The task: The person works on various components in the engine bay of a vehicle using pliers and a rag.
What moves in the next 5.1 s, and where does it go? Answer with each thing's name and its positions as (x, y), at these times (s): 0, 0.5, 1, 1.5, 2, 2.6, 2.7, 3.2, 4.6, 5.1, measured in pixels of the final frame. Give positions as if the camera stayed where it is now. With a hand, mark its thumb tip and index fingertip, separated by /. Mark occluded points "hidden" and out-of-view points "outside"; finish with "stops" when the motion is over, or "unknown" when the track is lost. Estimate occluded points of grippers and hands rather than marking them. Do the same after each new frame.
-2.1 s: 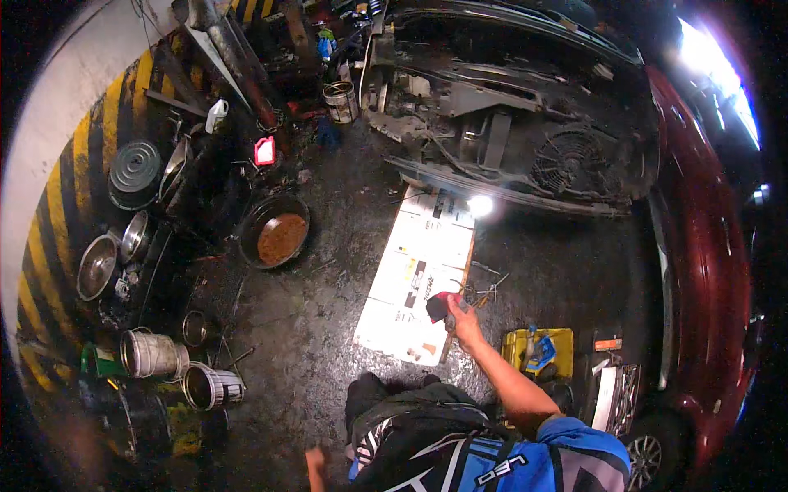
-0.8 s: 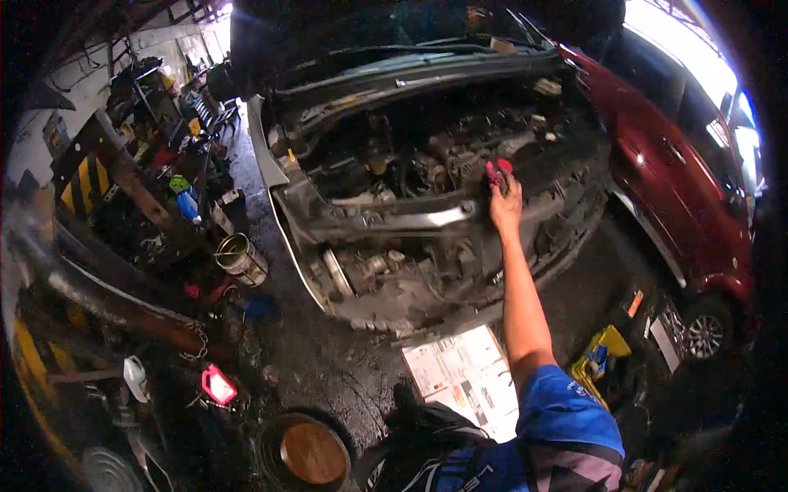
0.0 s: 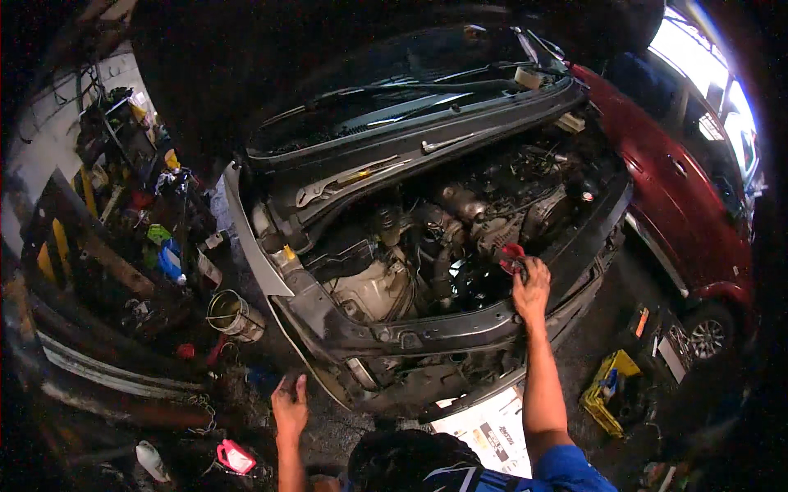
red and dark patterned rag: (511, 257) (503, 262) (512, 257) (514, 260) (516, 259) (516, 258) (516, 257) (424, 312) outside outside
silver tongue-and-groove pliers: (337, 184) (337, 184) (341, 180) (340, 180) (331, 171) (289, 192) (276, 219) (376, 320) outside outside
left hand: (301, 380)/(299, 379) (335, 346)/(334, 339) (323, 184)/(316, 174) (321, 185)/(309, 174) (291, 197)/(292, 176) (247, 213)/(244, 196) (242, 240)/(235, 230) (355, 316)/(357, 313) outside outside
right hand: (516, 275)/(526, 258) (510, 281)/(522, 264) (519, 277)/(530, 260) (519, 278)/(530, 261) (521, 277)/(531, 260) (522, 277)/(533, 260) (523, 276)/(535, 259) (436, 325)/(447, 300) outside outside

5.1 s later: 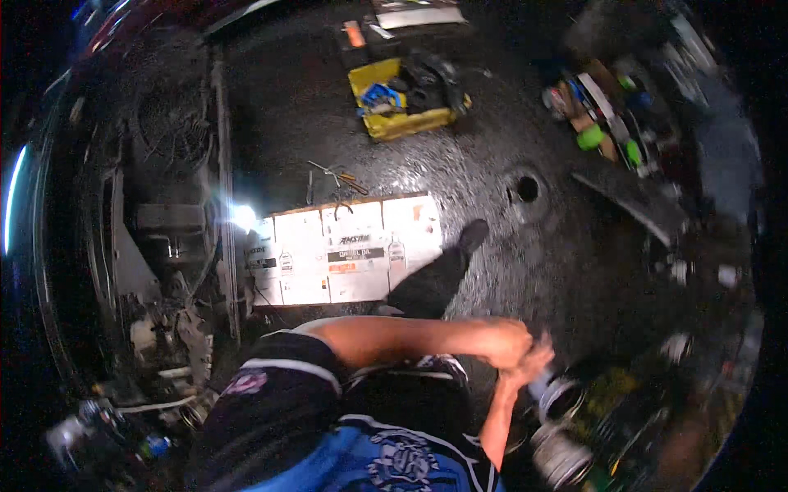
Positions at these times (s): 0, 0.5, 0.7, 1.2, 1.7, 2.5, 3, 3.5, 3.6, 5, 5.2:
red and dark patterned rag: (541, 294) (605, 246) (594, 205) (571, 170) (550, 198) (583, 159) (437, 203) (435, 215) (430, 210) (372, 209) (360, 205)
silver tongue-and-groove pliers: (507, 262) (602, 226) (587, 183) (543, 164) (513, 207) (549, 154) (417, 201) (420, 215) (417, 207) hidden hidden
left hand: (512, 358)/(503, 355) (491, 169)/(486, 172) (424, 228)/(423, 230) (524, 299)/(524, 310) (561, 309)/(543, 314) (525, 261)/(518, 272) (376, 260)/(369, 268) (337, 259)/(328, 271) (336, 255)/(325, 266) (329, 193)/(317, 189) (344, 197)/(337, 187)
right hand: (514, 339)/(544, 329) (594, 245)/(605, 232) (587, 203)/(592, 190) (562, 176)/(553, 175) (544, 210)/(538, 216) (574, 165)/(566, 171) (428, 207)/(430, 202) (430, 217)/(425, 206) (430, 212)/(424, 201) (366, 211)/(357, 201) (361, 215)/(361, 203)

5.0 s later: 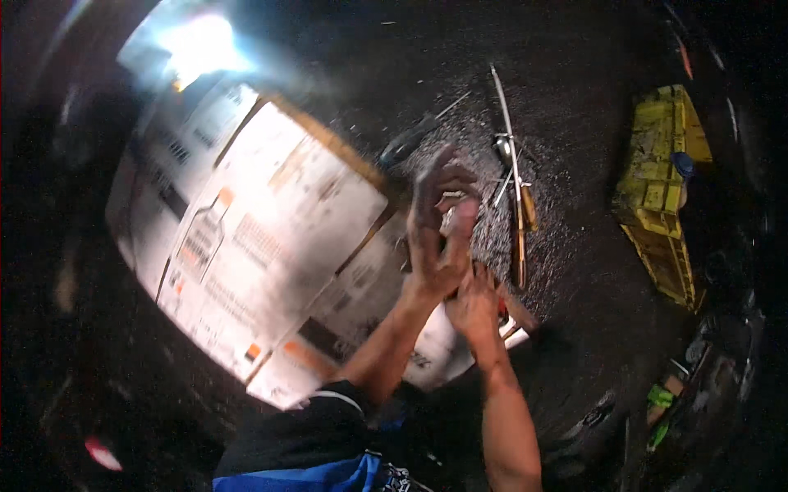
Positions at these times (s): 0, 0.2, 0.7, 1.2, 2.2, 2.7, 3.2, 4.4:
red and dark patterned rag: (499, 307) (499, 293) (497, 223) (458, 28) (526, 27) outside outside outside
left hand: (521, 234)/(503, 174) (539, 303)/(553, 246) (492, 348)/(551, 322) (451, 15)/outside (482, 1)/(510, 6) outside outside outside
right hand: (481, 290)/(490, 254) (471, 297)/(492, 271) (498, 307)/(525, 283) (588, 341)/(630, 297) outside/(562, 8) outside outside unknown

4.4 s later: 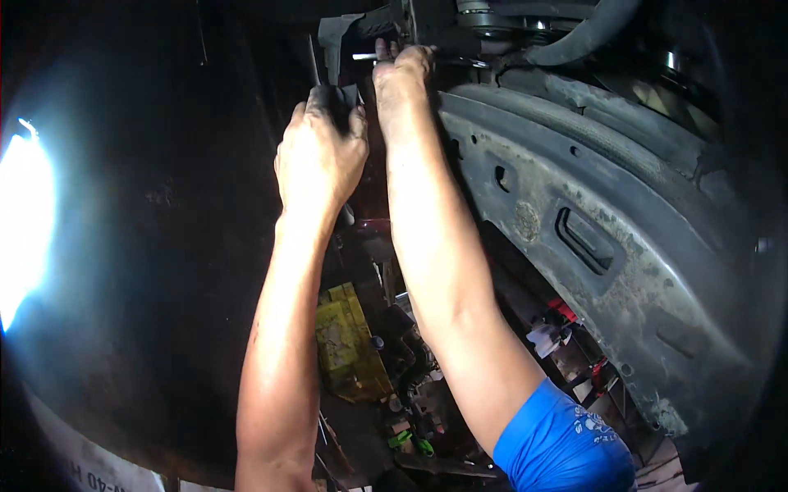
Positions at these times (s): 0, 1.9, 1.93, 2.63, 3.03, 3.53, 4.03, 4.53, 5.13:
red and dark patterned rag: (341, 108) (383, 201) (392, 203) (412, 201) (425, 195) (395, 56) (393, 56) (384, 69) (381, 74)
silver tongue-and-groove pliers: (437, 60) (386, 74) (391, 73) (393, 99) (398, 132) (450, 51) (466, 65) stops
left hand: (358, 109)/(313, 95) (357, 142)/(339, 123) (362, 141)/(344, 125) (365, 142)/(347, 135) (367, 147)/(360, 135) (361, 22)/(349, 21) (382, 40)/(359, 42) (376, 47)/(350, 46) (393, 51)/(389, 62)
right hand: (432, 49)/(411, 44) (383, 84)/(374, 111) (389, 85)/(381, 113) (399, 98)/(370, 114) (397, 102)/(389, 99) (418, 62)/(409, 67) (413, 46)/(405, 47) (418, 49)/(405, 45) (444, 57)/(429, 50)

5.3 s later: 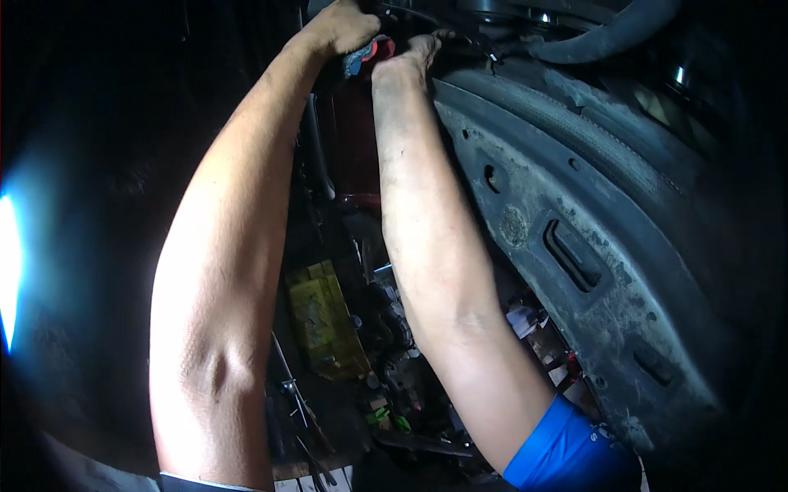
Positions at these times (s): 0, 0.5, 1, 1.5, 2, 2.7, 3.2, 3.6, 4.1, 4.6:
red and dark patterned rag: (367, 54) (383, 251) (369, 282) (345, 255) (364, 283) (327, 249) (347, 276) (353, 276) (332, 238) (323, 235)
silver tongue-and-groove pliers: (458, 42) (456, 43) (447, 32) (453, 29) (446, 30) (446, 39) (441, 35) (452, 27) (450, 38) (441, 41)
left hand: (363, 47)/(348, 43) (339, 174)/(319, 156) (353, 247)/(354, 244) (352, 243)/(351, 241) (347, 245)/(347, 245) (334, 236)/(329, 236) (330, 243)/(329, 241) (336, 237)/(335, 235) (327, 248)/(325, 232) (328, 243)/(329, 230)
right hand: (436, 36)/(418, 23) (448, 37)/(421, 10) (440, 26)/(422, 3) (445, 19)/outside (433, 22)/outside (446, 38)/(405, 12) (441, 31)/(417, 3) (442, 13)/outside (450, 43)/(412, 14) (433, 38)/(403, 13)

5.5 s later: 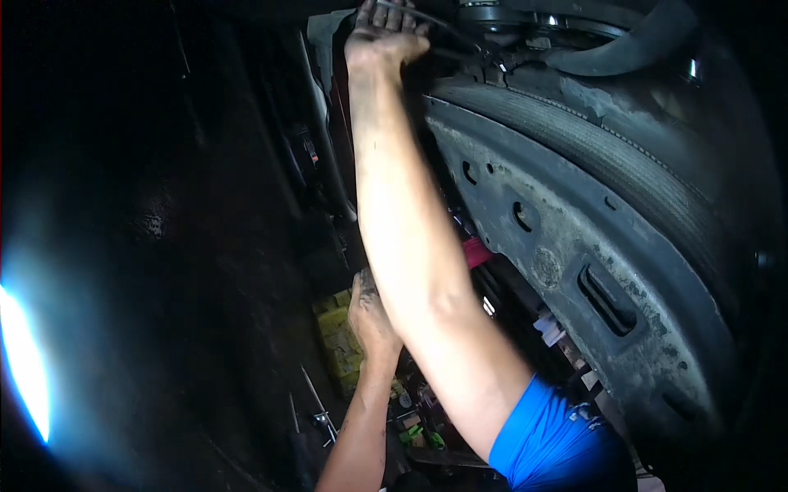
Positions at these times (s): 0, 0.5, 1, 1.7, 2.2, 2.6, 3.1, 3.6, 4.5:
red and dark patterned rag: hidden hidden hidden hidden (428, 367) (432, 454) (411, 441) (407, 301) (329, 201)
silver tongue-and-groove pliers: (458, 43) (449, 46) (441, 60) (415, 59) (373, 270) (381, 398) hidden hidden hidden
left hand: (387, 285)/(378, 272) (380, 291)/(369, 280) (377, 294)/(368, 281) (392, 293)/(386, 282) (410, 334)/(405, 335) (431, 431)/(431, 423) (425, 436)/(418, 432) (420, 298)/(376, 280) (357, 195)/(324, 182)
right hand: (429, 33)/(409, 7) (424, 35)/(399, 6) (417, 43)/(393, 20) (369, 40)/(378, 16) (396, 308)/(380, 307) (397, 414)/(399, 415) (400, 430)/(401, 429) (421, 307)/(403, 302) (495, 353)/(486, 321)

